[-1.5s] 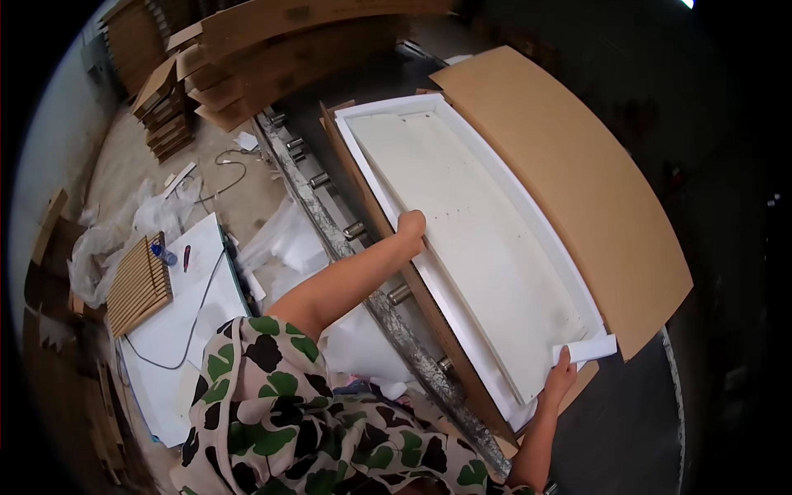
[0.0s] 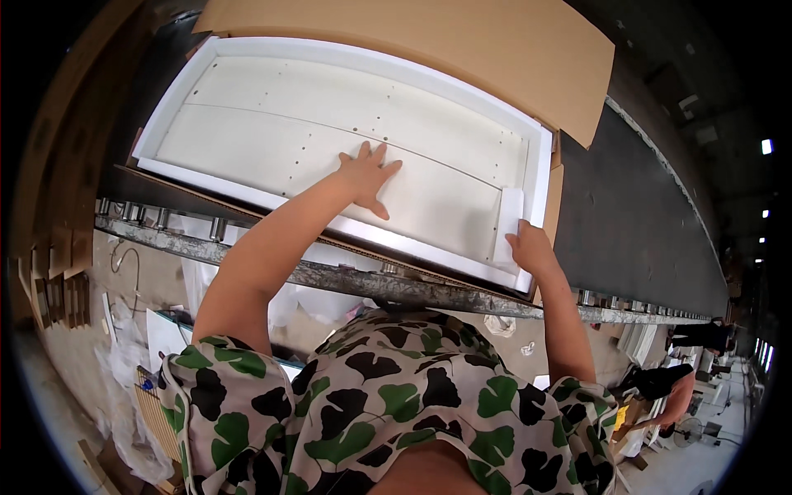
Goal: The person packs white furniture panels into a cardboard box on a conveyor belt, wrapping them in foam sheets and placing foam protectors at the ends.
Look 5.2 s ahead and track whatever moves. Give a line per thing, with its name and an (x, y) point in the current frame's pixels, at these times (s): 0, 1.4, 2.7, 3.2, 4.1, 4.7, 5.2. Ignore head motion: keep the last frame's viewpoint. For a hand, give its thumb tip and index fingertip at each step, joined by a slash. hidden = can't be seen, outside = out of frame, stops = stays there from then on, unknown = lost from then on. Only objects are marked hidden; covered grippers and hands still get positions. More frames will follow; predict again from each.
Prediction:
small white foam block: (509, 228) hidden hidden hidden hidden hidden (566, 277)
translucent white foam sheet: hidden (285, 310) (271, 328) (226, 417) (373, 353) (392, 429) (416, 427)
right hand: (511, 235)/(518, 229) (333, 363)/(328, 360) (344, 381)/(337, 377) (291, 419)/(286, 417) (591, 312)/(592, 299) (561, 353)/(577, 317) (547, 473)/(545, 443)

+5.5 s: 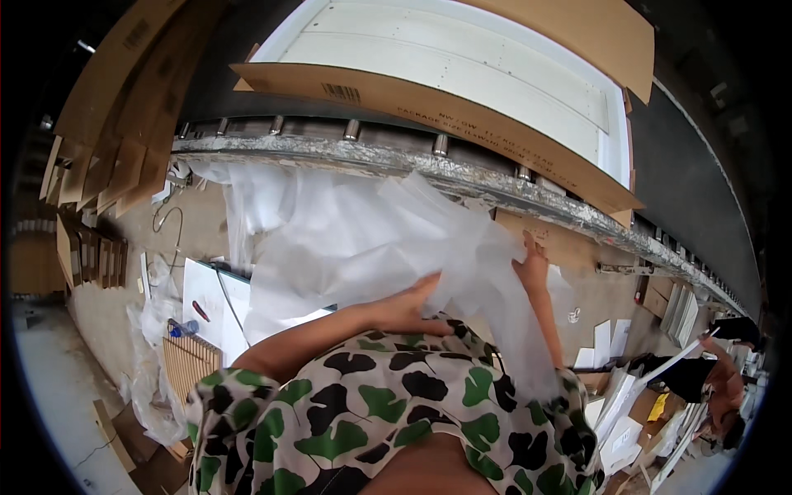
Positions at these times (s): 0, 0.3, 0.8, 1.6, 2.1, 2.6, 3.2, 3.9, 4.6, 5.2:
translucent white foam sheet: (421, 254) (397, 270) (375, 266) (523, 244) (561, 106) (469, 130) (482, 162) (484, 146) (507, 154) (507, 154)
long translucent white foam sheet: hidden hidden hidden hidden hidden hidden (290, 246) (290, 246) (290, 246) (299, 272)
left hand: (434, 316)/(443, 277) (320, 293)/(342, 273) (173, 348)/(164, 344) (439, 62)/(446, 72) outside outside (402, 100)/(408, 71) (297, 317)/(296, 323) (322, 310)/(320, 308) (301, 290)/(292, 290)
right hand: (511, 263)/(528, 240) (501, 302)/(505, 293) (621, 282)/(630, 270) (659, 365)/(669, 346) unknown

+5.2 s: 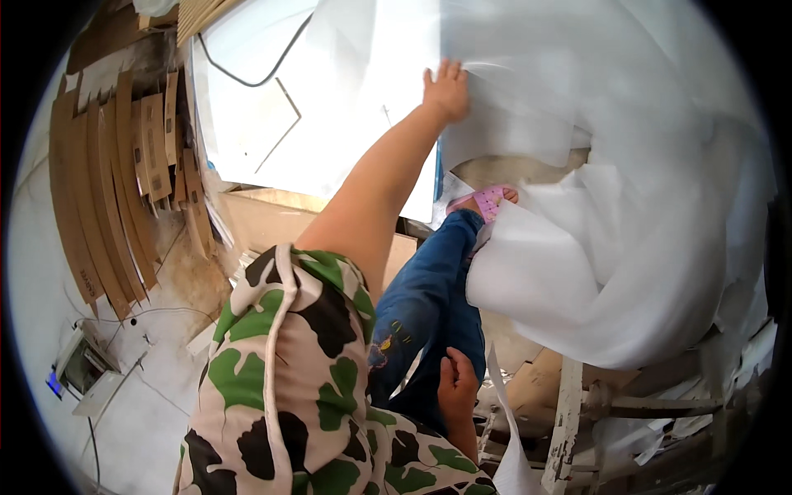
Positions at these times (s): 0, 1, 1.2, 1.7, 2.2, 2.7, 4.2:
long translucent white foam sheet: (507, 80) outside outside hidden hidden hidden hidden
left hand: (471, 102)/(467, 79) outside unknown
right hand: (447, 361)/(451, 351) outside unknown

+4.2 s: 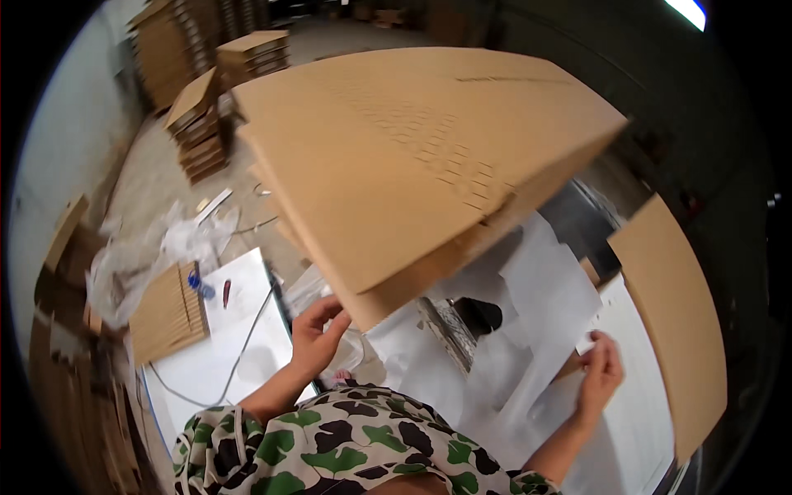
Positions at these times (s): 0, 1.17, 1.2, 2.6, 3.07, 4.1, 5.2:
stack of brown cardboard boxes: (282, 217) (347, 174) (348, 170) (318, 88) (282, 76) (338, 32) (338, 32)
printed cardboard box with foam lining: (421, 167) (417, 88) (418, 85) (356, 43) (307, 37) (326, 34) (404, 123)
left hand: (351, 317)/(350, 302) (311, 220)/(311, 221) (314, 218)/(314, 216) (296, 122)/(298, 122) (263, 112)/(265, 113) (283, 43)/(274, 42) (335, 107)/(349, 101)

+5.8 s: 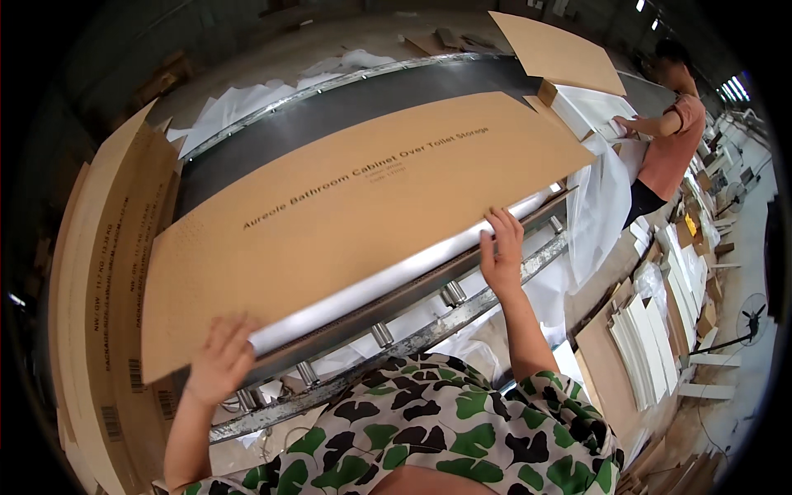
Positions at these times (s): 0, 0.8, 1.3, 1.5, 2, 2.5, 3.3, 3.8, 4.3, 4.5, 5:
stack of brown cardboard boxes: (105, 309) (105, 309) (105, 309) (105, 309) (93, 333) (108, 297) (115, 211) stops
printed cardboard box with foam lining: (359, 223) (396, 225) (387, 216) (372, 205) (375, 210) (369, 243) (383, 212) (387, 207) (417, 188) (437, 167) (437, 167)
left hand: (243, 353)/(243, 345) (259, 107)/(253, 91) (326, 273)/(316, 242) (329, 288)/(326, 261) (159, 215)/(152, 196) (178, 251)/(180, 231) (196, 305)/(197, 283) (241, 131)/(229, 115) (313, 173)/(308, 162) (399, 192)/(397, 179) (499, 187)/(486, 173)
right hand: (481, 234)/(488, 217) (457, 262)/(463, 274) (460, 248)/(468, 260) (453, 239)/(459, 221) (435, 244)/(453, 257) (457, 250)/(463, 242) (451, 239)/(456, 228) (445, 246)/(464, 251) (443, 230)/(459, 233) (476, 230)/(483, 219) (550, 442)/(549, 446)

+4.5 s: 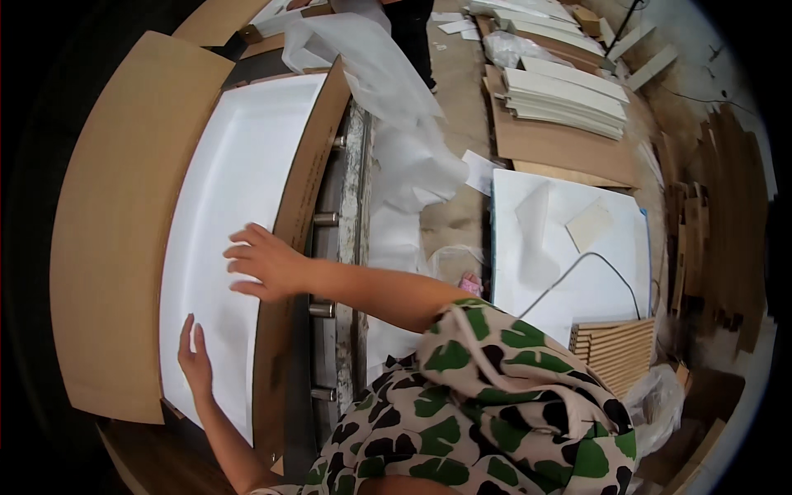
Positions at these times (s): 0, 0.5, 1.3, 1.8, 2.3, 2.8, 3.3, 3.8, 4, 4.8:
white panel with drilled holes: (575, 77) (575, 77) (575, 77) (575, 77) (575, 77) (557, 75) (551, 77) (544, 74) (540, 73) (548, 89)
long white panel: (567, 93) (567, 93) (567, 93) (567, 93) (567, 93) (567, 93) (567, 93) (567, 93) (567, 93) (549, 97)
left hand: (196, 334)/(189, 322) (214, 244)/(203, 243) (434, 70)/(433, 66) (480, 42)/(478, 42) (499, 39)/(496, 42) (513, 61)/(513, 60) (512, 63)/(510, 63) (515, 59)/(510, 57) (517, 56)/(512, 58) (493, 77)/(491, 75)
right hand: (244, 294)/(241, 273) (570, 257)/(574, 259) (526, 192)/(528, 201) (531, 171)/(532, 182) (519, 79)/(519, 86) (518, 71)/(523, 80) (516, 70)/(524, 79) (521, 65)/(523, 76) (532, 69)/(529, 78) (506, 94)/(506, 102)

